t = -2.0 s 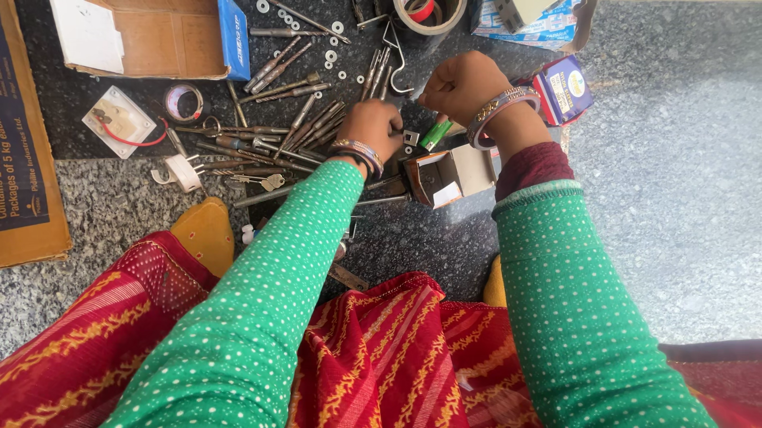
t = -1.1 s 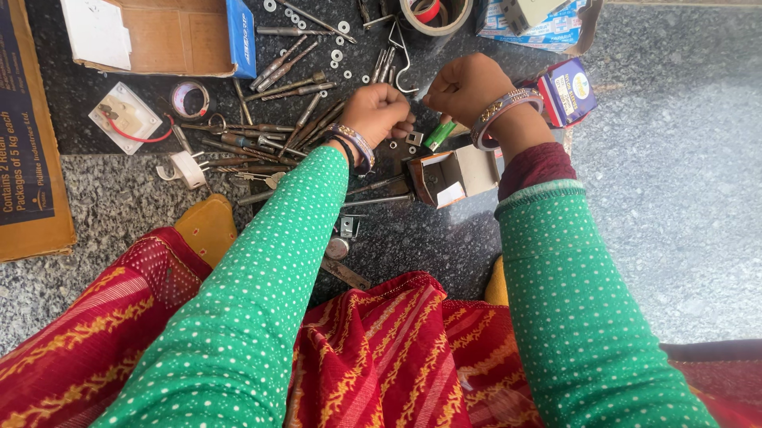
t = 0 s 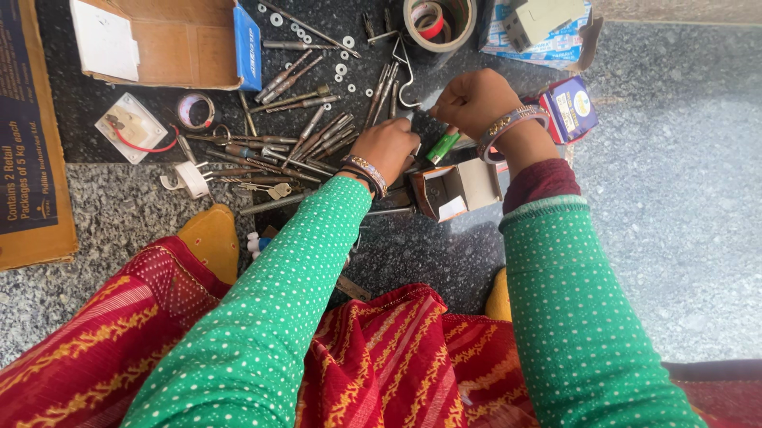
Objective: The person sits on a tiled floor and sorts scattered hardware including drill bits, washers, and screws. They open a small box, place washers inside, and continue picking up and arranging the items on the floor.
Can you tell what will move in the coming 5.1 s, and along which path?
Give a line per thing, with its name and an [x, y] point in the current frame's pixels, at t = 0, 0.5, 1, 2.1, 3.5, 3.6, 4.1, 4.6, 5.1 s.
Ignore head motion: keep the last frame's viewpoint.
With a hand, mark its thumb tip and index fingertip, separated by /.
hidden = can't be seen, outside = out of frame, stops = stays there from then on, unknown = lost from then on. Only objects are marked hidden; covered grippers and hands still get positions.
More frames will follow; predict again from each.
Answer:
green-handled screwdriver: [443, 146] [443, 146] [443, 146] [428, 152] [432, 161] stops
first handful of small washers: hidden hidden hidden [418, 122] [390, 110] [392, 109] [401, 112] hidden hidden
left hand: [409, 158]/[409, 149] [403, 163]/[404, 152] [410, 152]/[406, 147] [415, 130]/[416, 119] [388, 80]/[388, 90] [396, 85]/[390, 90] [393, 77]/[411, 90] [477, 160]/[468, 173] [467, 174]/[453, 165]
right hand: [436, 112]/[444, 116] [440, 108]/[447, 109] [476, 76]/[483, 78] [439, 118]/[431, 114] [430, 134]/[432, 128] [424, 127]/[431, 117] [422, 98]/[423, 90] [464, 47]/[471, 52] [454, 54]/[460, 59]

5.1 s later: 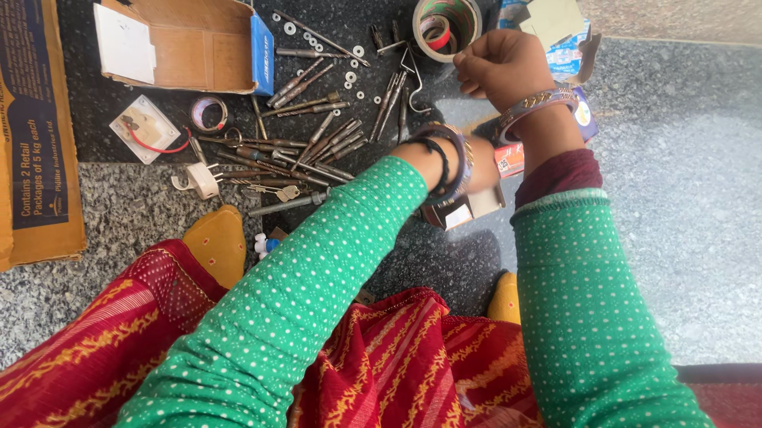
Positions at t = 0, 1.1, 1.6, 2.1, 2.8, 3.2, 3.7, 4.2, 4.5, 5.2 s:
left hand: [472, 177]/[458, 168] [354, 81]/[350, 75] [336, 46]/[338, 64] [353, 92]/[343, 83] [349, 65]/[345, 64] [362, 86]/[357, 81] [361, 99]/[356, 92] [356, 60]/[357, 63] [380, 101]/[379, 90] [379, 100]/[380, 95]
right hand: [459, 59]/[465, 64] [428, 68]/[436, 74] [420, 74]/[427, 79] [420, 75]/[427, 79] [417, 78]/[426, 83] stops

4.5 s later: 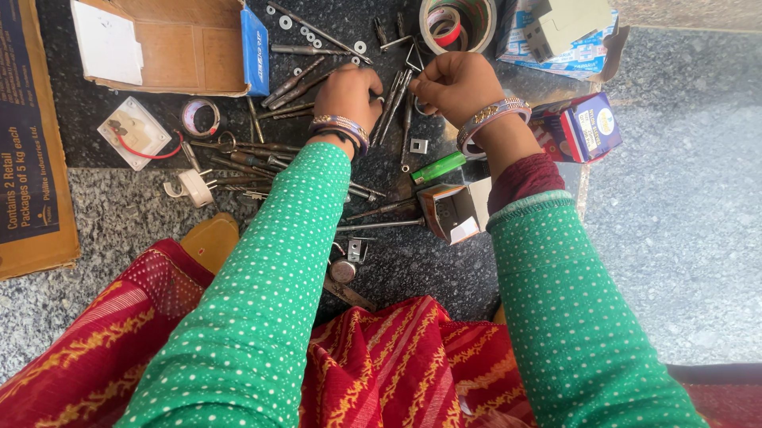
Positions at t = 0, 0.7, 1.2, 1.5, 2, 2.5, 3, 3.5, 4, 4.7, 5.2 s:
second handful of metal washers: [341, 82] [334, 78] [328, 75] hidden hidden hidden hidden hidden hidden hidden hidden
left hand: [376, 103]/[375, 92] [375, 101]/[376, 96] [326, 41]/[337, 58] [343, 88]/[330, 95] [325, 104]/[311, 93] [330, 113]/[322, 102] [350, 120]/[333, 107] [341, 89]/[331, 91] [334, 68]/[330, 66] [343, 89]/[335, 79] [351, 83]/[346, 80]

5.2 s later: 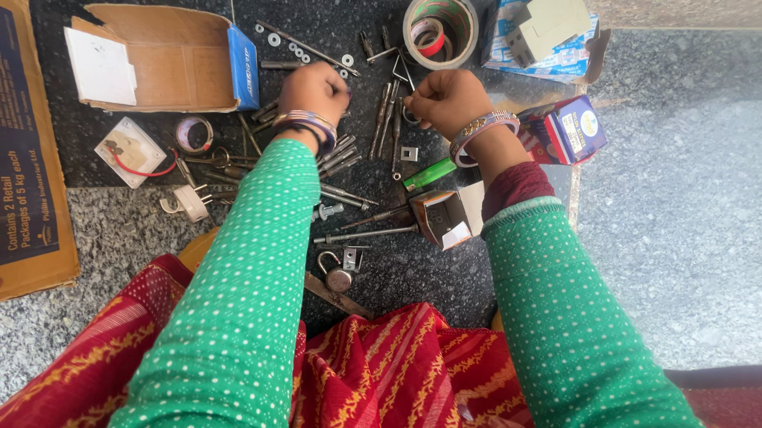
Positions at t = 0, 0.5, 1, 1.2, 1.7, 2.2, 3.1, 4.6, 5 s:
left hand: [346, 96]/[341, 93] [314, 58]/[310, 56] [313, 80]/[307, 76] [322, 86]/[308, 81] [334, 97]/[314, 79] [339, 102]/[319, 80] [397, 105]/[385, 94] [298, 93]/[287, 89] [300, 97]/[288, 93]
right hand: [408, 101]/[419, 107] [405, 103]/[415, 109] [404, 104]/[416, 110] [405, 104]/[416, 110] [405, 106]/[417, 111] [405, 104]/[415, 110] [404, 74]/[385, 92] [382, 116]/[386, 127] [382, 112]/[390, 123]

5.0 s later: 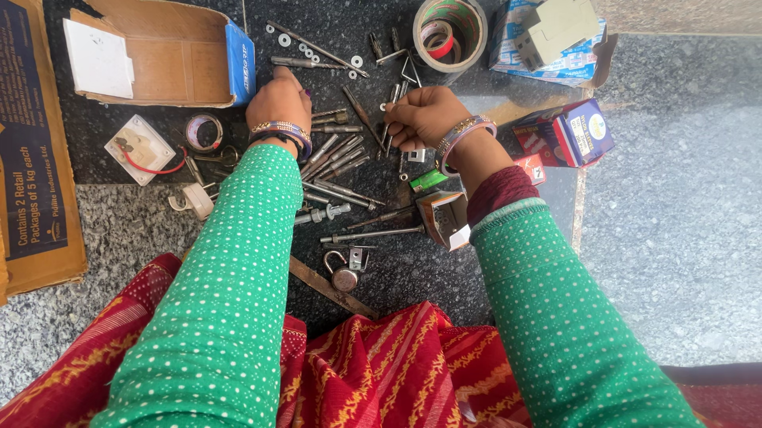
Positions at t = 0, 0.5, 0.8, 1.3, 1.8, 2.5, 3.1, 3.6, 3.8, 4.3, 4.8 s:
second handful of metal washers: hidden hidden [431, 104] [449, 99] [447, 108] [472, 105] [468, 104] [461, 116] [469, 112] hidden hidden
left hand: [303, 94]/[291, 90] [429, 75]/[429, 82] [411, 69]/[417, 66] [374, 109]/[375, 101] [409, 96]/[407, 88] [435, 138]/[432, 133] [427, 137]/[428, 137] [460, 95]/[461, 87] [454, 73]/[455, 68] [383, 51]/[380, 50] [321, 64]/[321, 60]
right hand: [386, 110]/[393, 121] [441, 68]/[413, 77] [451, 72]/[426, 81] [466, 62]/[443, 75] [461, 70]/[440, 86] [492, 72]/[470, 78] [487, 65]/[465, 77] [475, 76]/[453, 86] [464, 74]/[450, 91] [423, 182]/[425, 192] [417, 129]/[424, 146]

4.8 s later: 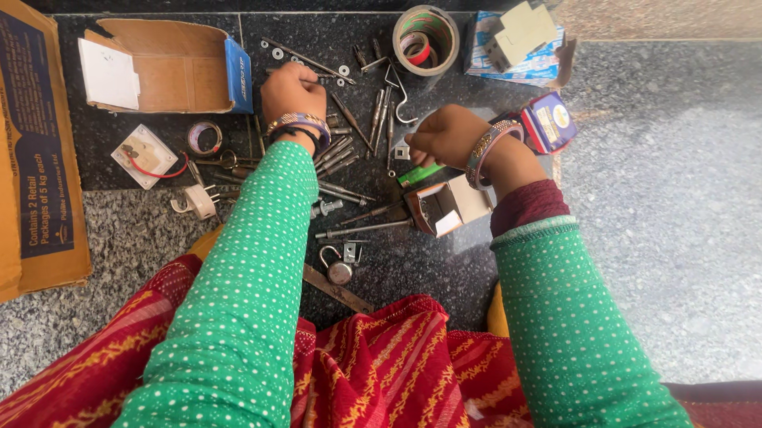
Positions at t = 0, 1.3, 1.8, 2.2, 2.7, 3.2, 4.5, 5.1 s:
large silver washer: [344, 70] [344, 70] [344, 70] [344, 70] [344, 70] hidden hidden [420, 112]
small silver washer: [341, 82] [352, 80] [373, 82] hidden hidden hidden hidden hidden
left hand: [314, 82]/[313, 78] [347, 88]/[343, 81] [367, 90]/[365, 86] [368, 89]/[365, 80] [370, 95]/[368, 89] [405, 78]/[403, 75] [342, 100]/[342, 93] [382, 70]/[379, 70]
right hand: [408, 141]/[415, 157] [389, 93]/[387, 109] [396, 90]/[392, 107] [397, 91]/[394, 108] [397, 92]/[395, 108] [434, 80]/[410, 94] [423, 79]/[406, 99] [429, 75]/[404, 94]

